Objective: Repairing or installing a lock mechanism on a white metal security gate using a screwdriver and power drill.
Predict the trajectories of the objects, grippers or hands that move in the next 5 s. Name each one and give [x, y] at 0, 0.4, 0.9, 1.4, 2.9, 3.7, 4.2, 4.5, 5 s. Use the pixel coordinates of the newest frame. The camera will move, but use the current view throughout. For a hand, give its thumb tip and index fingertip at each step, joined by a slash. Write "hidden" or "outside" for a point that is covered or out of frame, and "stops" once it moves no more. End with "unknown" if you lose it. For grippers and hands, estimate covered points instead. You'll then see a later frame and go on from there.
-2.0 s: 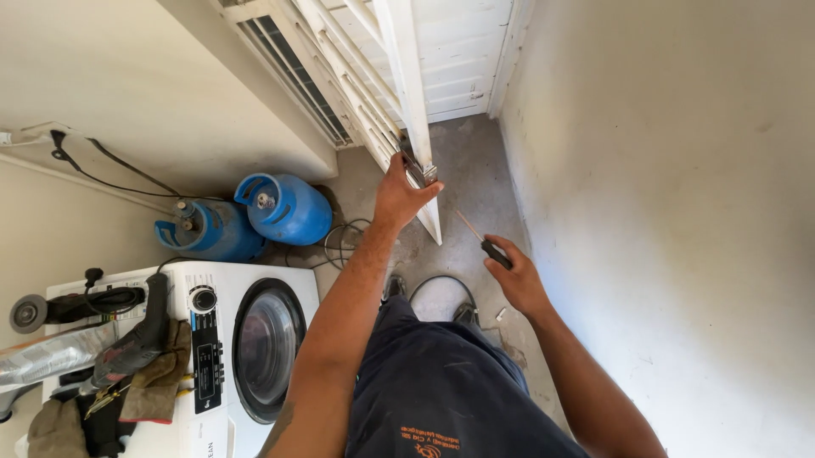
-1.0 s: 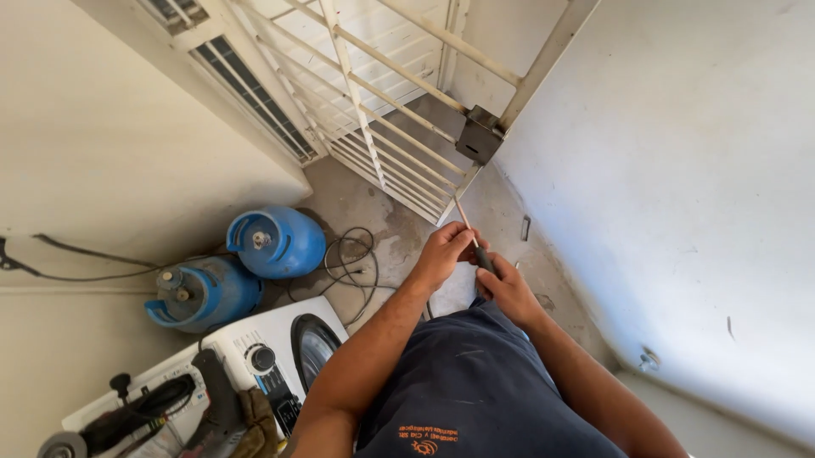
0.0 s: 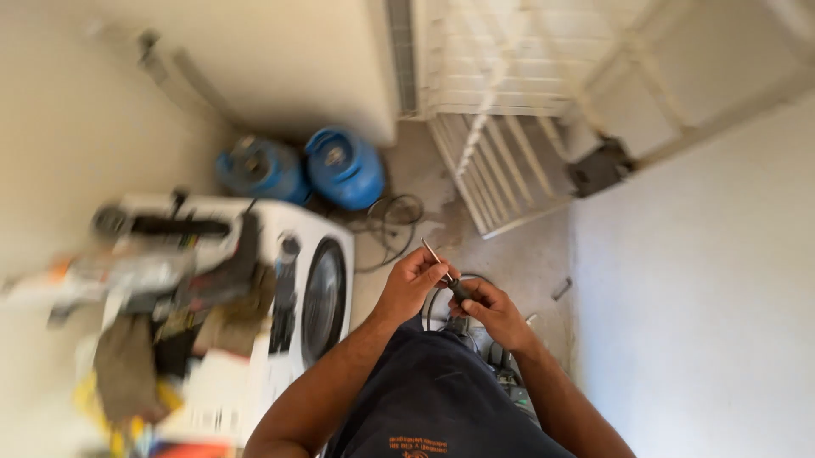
white metal barred gate with lock: [516, 114] [516, 114] [516, 114] [516, 114] [516, 114] [516, 114] [516, 114] [547, 75] [563, 82]
black-handled screwdriver: [450, 276] [299, 358] [181, 356] [172, 360] [172, 360] hidden hidden hidden hidden
bunch of brass keys: hidden hidden hidden hidden [272, 370] [476, 240] [573, 178] [580, 179] [580, 181]
left hand: [446, 266]/[448, 265] [310, 332]/[316, 327] [189, 343]/[199, 344] [150, 324]/[150, 326] [269, 367]/[277, 358] [540, 235]/[535, 255] [562, 184]/[559, 200] [570, 183]/[569, 200] [579, 185]/[577, 195]
right hand: [460, 301]/[452, 289] [336, 365]/[331, 350] [215, 392]/[225, 369] [204, 392]/[217, 371] [273, 383]/[267, 394] [567, 243]/[552, 254] [602, 216]/[620, 202] [603, 201]/[620, 179] [612, 209]/[622, 181]

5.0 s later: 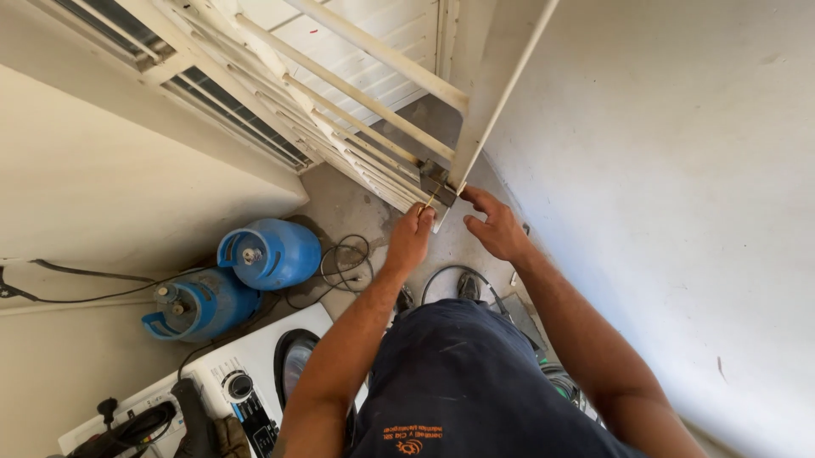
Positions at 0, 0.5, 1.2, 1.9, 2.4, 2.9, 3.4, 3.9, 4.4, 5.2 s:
white metal barred gate with lock: [350, 134] [355, 129] [362, 94] outside outside outside outside outside outside outside
bunch of brass keys: [428, 204] [426, 203] [442, 177] [492, 13] outside outside outside outside outside outside
left hand: [429, 208]/[434, 217] [426, 206]/[438, 209] [443, 182]/[453, 192] outside outside outside outside outside outside outside
right hand: [466, 217]/[462, 185] [484, 233]/[480, 210] [508, 227]/[499, 214] [487, 17]/[481, 29] outside outside outside outside outside outside

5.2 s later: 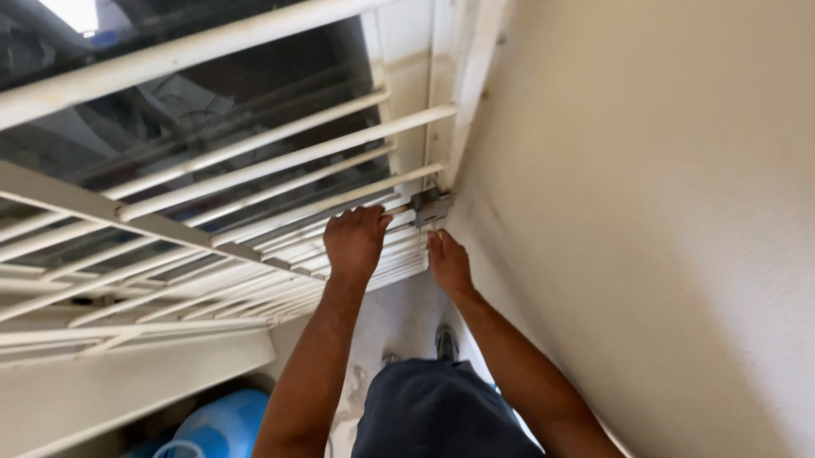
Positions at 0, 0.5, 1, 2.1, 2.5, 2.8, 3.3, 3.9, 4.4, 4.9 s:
white metal barred gate with lock: [293, 267] [273, 267] [269, 264] [286, 270] [288, 275] [287, 275] [283, 268] [268, 256] stops
bunch of brass keys: [433, 229] [435, 234] [437, 229] [433, 228] [437, 236] [437, 227] [428, 221] [427, 209] stops
left hand: [390, 217]/[379, 213] [388, 221]/[379, 219] [391, 217]/[379, 214] [389, 218]/[376, 213] [392, 222]/[380, 218] [391, 223]/[380, 217] [384, 208]/[371, 203] [380, 201]/[366, 198] stops
right hand: [432, 232]/[428, 248] [433, 238]/[429, 256] [432, 231]/[428, 249] [429, 231]/[424, 245] [427, 246]/[434, 237] [438, 238]/[441, 236] [421, 225]/[433, 219] [428, 210]/[421, 223] [425, 213]/[434, 228] [425, 212]/[434, 225]

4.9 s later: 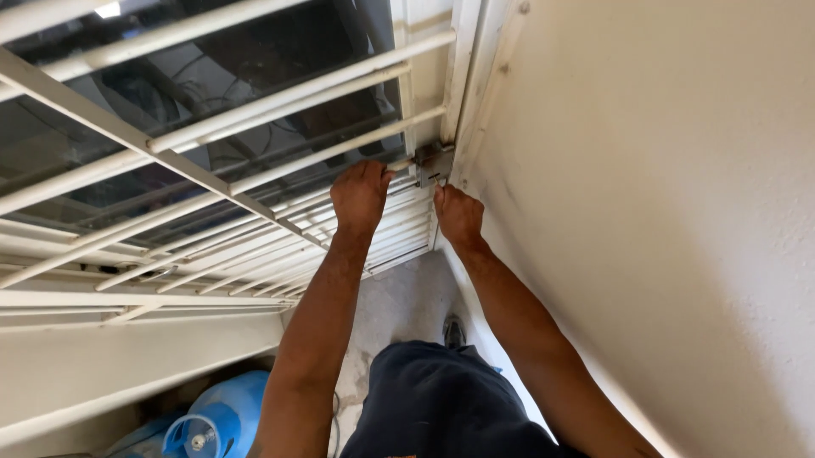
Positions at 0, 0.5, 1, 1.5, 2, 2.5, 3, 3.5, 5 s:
white metal barred gate with lock: [283, 223] [282, 226] [283, 226] [282, 232] [285, 241] [285, 231] stops
bunch of brass keys: [441, 184] [441, 187] [438, 190] [444, 203] [445, 214] [439, 195] stops
left hand: [391, 177]/[379, 173] [392, 178]/[379, 174] [392, 177]/[379, 174] [398, 190]/[385, 189] [398, 196]/[386, 196] [395, 183]/[381, 180] stops
right hand: [437, 190]/[445, 205] [438, 190]/[445, 206] [439, 191]/[425, 205] [442, 206]/[434, 224] [441, 215]/[450, 226] [432, 201]/[446, 213] [432, 198]/[445, 209] [443, 195]/[430, 207] [436, 195]/[445, 208]

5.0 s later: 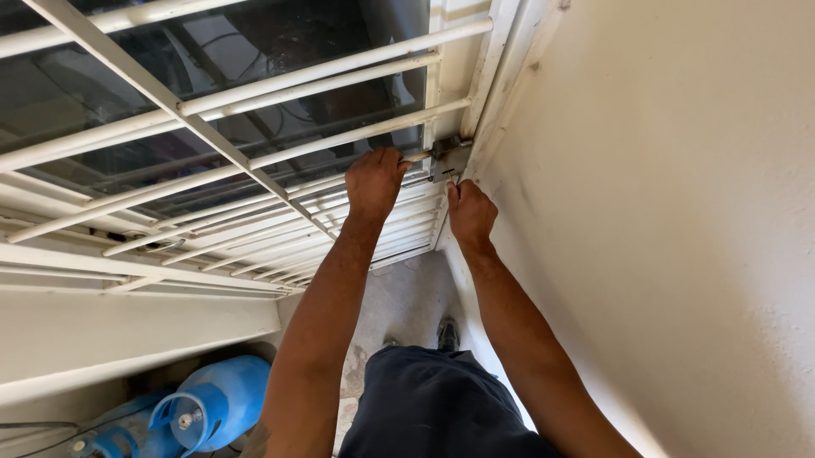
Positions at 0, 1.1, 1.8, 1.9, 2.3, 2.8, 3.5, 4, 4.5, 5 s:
white metal barred gate with lock: [293, 204] [295, 207] [294, 203] [293, 205] [294, 204] [293, 202] [298, 223] [298, 225] [295, 218] [292, 211]
bunch of brass keys: [453, 179] [452, 186] [453, 180] [454, 180] [454, 183] [454, 182] [459, 218] [459, 221] [457, 210] [453, 194]
left hand: [409, 163]/[395, 160] [409, 169]/[395, 165] [407, 165]/[394, 162] [407, 165]/[394, 163] [408, 166]/[395, 165] [410, 173]/[396, 171] [414, 199]/[401, 199] [414, 200]/[399, 204] [413, 190]/[399, 192] [407, 175]/[394, 174]
right hand: [451, 183]/[458, 197] [451, 186]/[460, 202] [451, 183]/[459, 198] [450, 182]/[459, 198] [451, 182]/[459, 198] [453, 191]/[459, 206] [457, 220]/[441, 232] [455, 224]/[442, 238] [453, 213]/[445, 225] [450, 198]/[443, 210]

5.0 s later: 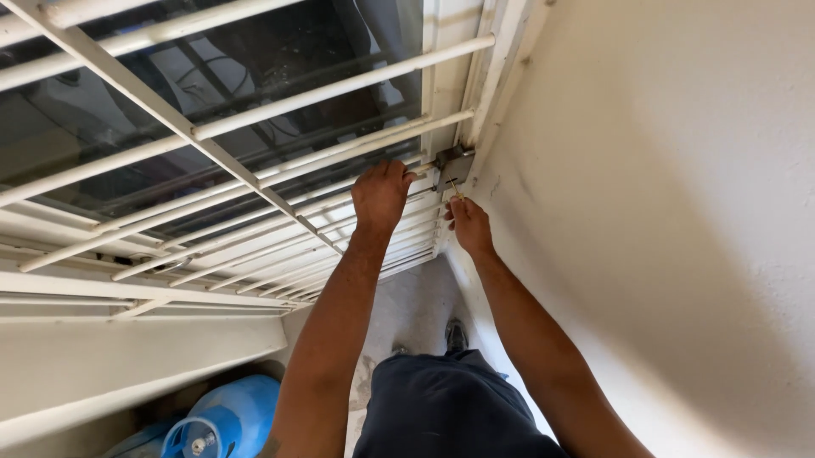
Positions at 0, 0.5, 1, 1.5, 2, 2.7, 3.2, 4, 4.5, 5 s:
white metal barred gate with lock: [302, 221] [305, 235] [309, 256] [316, 278] [328, 332] [330, 381] [305, 401] [293, 446] [311, 414] [310, 407]
bunch of brass keys: [457, 193] [463, 209] [474, 241] [469, 257] [435, 378] stops
left hand: [412, 177]/[399, 177] [422, 200]/[408, 198] [429, 234]/[417, 230] [436, 263]/[426, 257] [451, 340]/[465, 320] [446, 396]/[460, 375] [435, 432]/[451, 415] outside [421, 451]/[423, 433] [444, 439]/[442, 423]
right hand: [455, 197]/[448, 210] [461, 218]/[454, 228] [470, 255]/[463, 266] [482, 300]/[483, 293] [513, 393]/[509, 377] [530, 426]/[524, 403] [506, 439]/[506, 425] outside outside outside

